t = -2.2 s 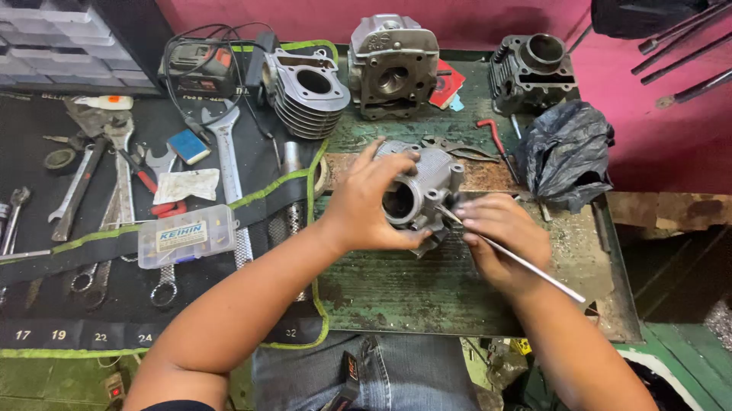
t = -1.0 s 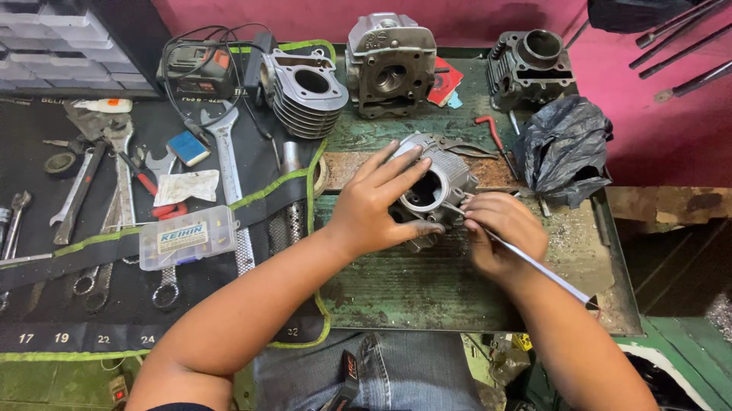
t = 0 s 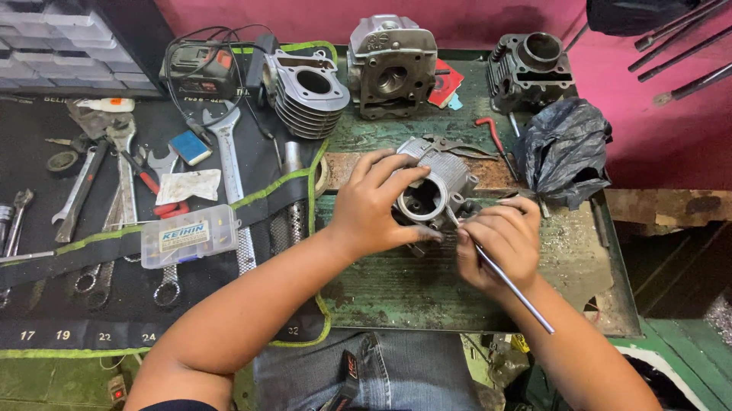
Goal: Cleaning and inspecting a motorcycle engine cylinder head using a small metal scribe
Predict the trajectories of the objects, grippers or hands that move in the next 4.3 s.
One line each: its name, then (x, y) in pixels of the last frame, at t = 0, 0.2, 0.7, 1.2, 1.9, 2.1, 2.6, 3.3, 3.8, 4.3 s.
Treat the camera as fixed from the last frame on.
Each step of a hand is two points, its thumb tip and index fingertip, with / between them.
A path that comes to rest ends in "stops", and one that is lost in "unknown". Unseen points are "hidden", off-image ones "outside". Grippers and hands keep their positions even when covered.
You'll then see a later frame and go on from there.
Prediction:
long thin metal scribe: (500, 272) (503, 273) (513, 262) (504, 269) (521, 260) (522, 248) (512, 259) (529, 241) (527, 256) (515, 263)
right hand: (457, 234)/(462, 230) (462, 235)/(464, 234) (467, 226)/(468, 221) (461, 229)/(465, 223) (463, 229)/(459, 231) (474, 217)/(471, 219) (461, 223)/(461, 224) (457, 225)/(465, 225) (460, 233)/(459, 227) (462, 232)/(451, 229)

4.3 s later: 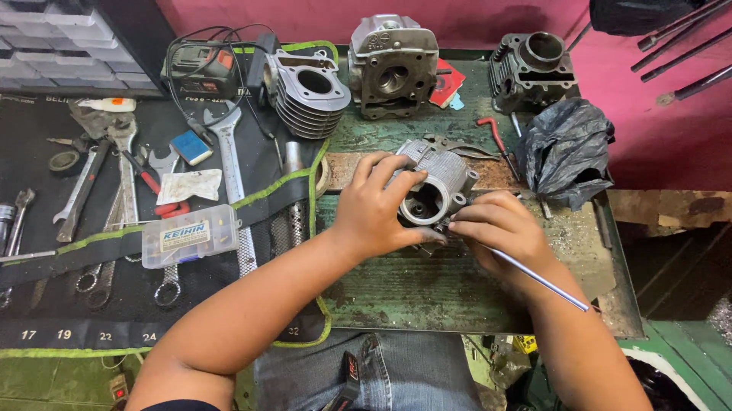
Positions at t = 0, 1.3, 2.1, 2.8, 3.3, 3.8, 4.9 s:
long thin metal scribe: (516, 265) (522, 256) (521, 254) (560, 218) (536, 198) (556, 205) (544, 212)
left hand: (442, 237)/(421, 176) (440, 238)/(420, 179) (442, 238)/(420, 178) (438, 235)/(416, 179) (438, 221)/(419, 198) (416, 210)/(402, 187) (423, 231)/(433, 179)
right hand: (462, 234)/(451, 230) (463, 227)/(450, 226) (457, 230)/(445, 226) (497, 180)/(496, 176) (487, 171)/(470, 167) (508, 174)/(488, 168) (499, 164)/(479, 157)

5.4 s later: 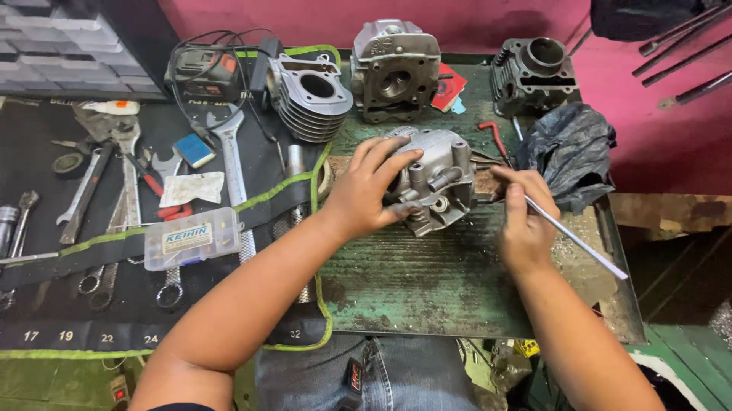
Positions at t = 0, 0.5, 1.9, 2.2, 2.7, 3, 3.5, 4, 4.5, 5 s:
long thin metal scribe: (564, 228) (540, 220) (531, 178) (534, 181) (553, 193) (515, 210) (499, 221) (505, 204) stops
left hand: (419, 215)/(416, 154) (422, 227)/(407, 151) (405, 230)/(439, 194) (404, 227)/(435, 187) (399, 226)/(431, 186) (398, 230)/(428, 184) (407, 242)/(432, 169) stops
right hand: (517, 180)/(493, 166) (491, 185)/(497, 186) (501, 168)/(492, 172) (505, 170)/(493, 172) (499, 176)/(502, 176) (456, 195)/(463, 192) (440, 209)/(445, 208) (451, 188)/(456, 189) (446, 197)/(449, 194) (441, 199)/(443, 201)

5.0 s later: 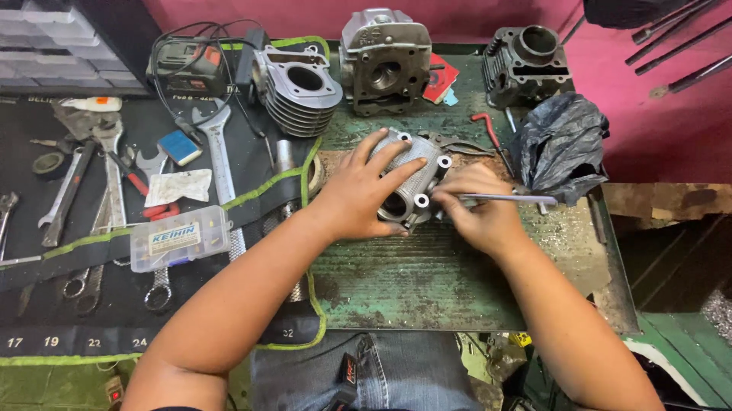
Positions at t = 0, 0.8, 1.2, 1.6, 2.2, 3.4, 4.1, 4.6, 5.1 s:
left hand: (401, 236)/(422, 161) (400, 237)/(422, 162) (400, 237)/(422, 162) (402, 237)/(423, 162) (406, 242)/(424, 159) (404, 243)/(418, 155) (420, 222)/(408, 161) (422, 249)/(424, 166) (412, 231)/(422, 160)
right hand: (431, 192)/(434, 194) (428, 197)/(428, 196) (434, 183)/(433, 184) (436, 181)/(437, 182) (442, 176)/(442, 175) (436, 192)/(437, 187) (462, 167)/(452, 154) (468, 163)/(458, 146) (460, 164)/(455, 147)

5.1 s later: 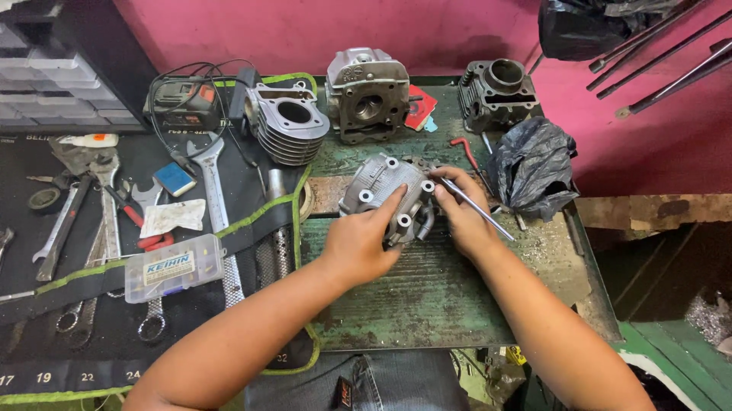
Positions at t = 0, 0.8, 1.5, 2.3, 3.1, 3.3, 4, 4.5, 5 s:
silver aluminum cylinder head: (390, 199) (408, 205) (407, 200) (403, 194) (400, 194) (400, 197) (387, 180) (389, 180) (394, 186)
long thin metal scribe: (476, 209) (513, 221) (491, 246) (474, 237) (469, 236) (476, 240) (469, 225) (448, 234) (451, 229)
left hand: (399, 251)/(404, 184) (396, 225)/(373, 150) (395, 207)/(362, 148) (381, 193)/(365, 155) (400, 251)/(383, 158) (399, 264)/(385, 166) (390, 231)/(359, 152) (405, 228)/(360, 154) (406, 234)/(361, 146)
right hand: (440, 186)/(435, 171) (466, 184)/(457, 179) (463, 209)/(454, 190) (442, 212)/(441, 206) (435, 208)/(435, 200) (436, 213)/(436, 206) (421, 202)/(420, 195) (397, 217)/(395, 210) (403, 210)/(399, 205)

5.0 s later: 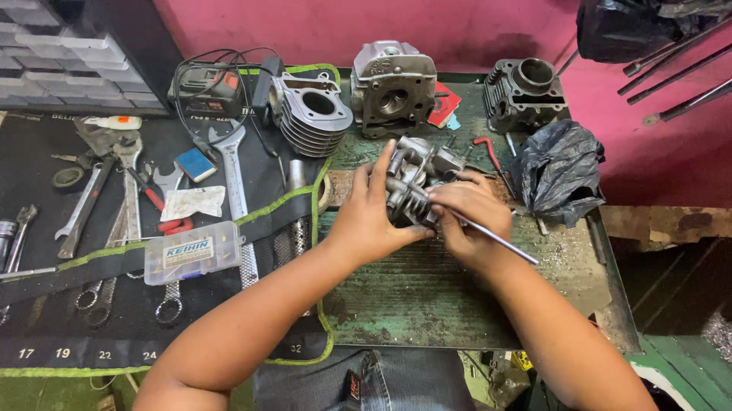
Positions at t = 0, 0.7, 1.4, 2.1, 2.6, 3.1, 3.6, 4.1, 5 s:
long thin metal scribe: (480, 229) (479, 239) (476, 235) (476, 235) (480, 238) (466, 255) (467, 251) (476, 237) (478, 245)
left hand: (430, 232)/(390, 140) (428, 226)/(388, 141) (421, 223)/(389, 139) (424, 228)/(392, 144) (424, 231)/(394, 144) (413, 230)/(393, 143) (417, 229)/(393, 144) (424, 234)/(395, 144) (423, 234)/(394, 145)
right hand: (431, 208)/(427, 202) (427, 215)/(424, 213) (432, 207)/(427, 202) (429, 209)/(427, 204) (431, 208)/(426, 206) (416, 226)/(413, 225) (416, 222)/(413, 218) (431, 209)/(427, 204) (429, 218)/(422, 215)

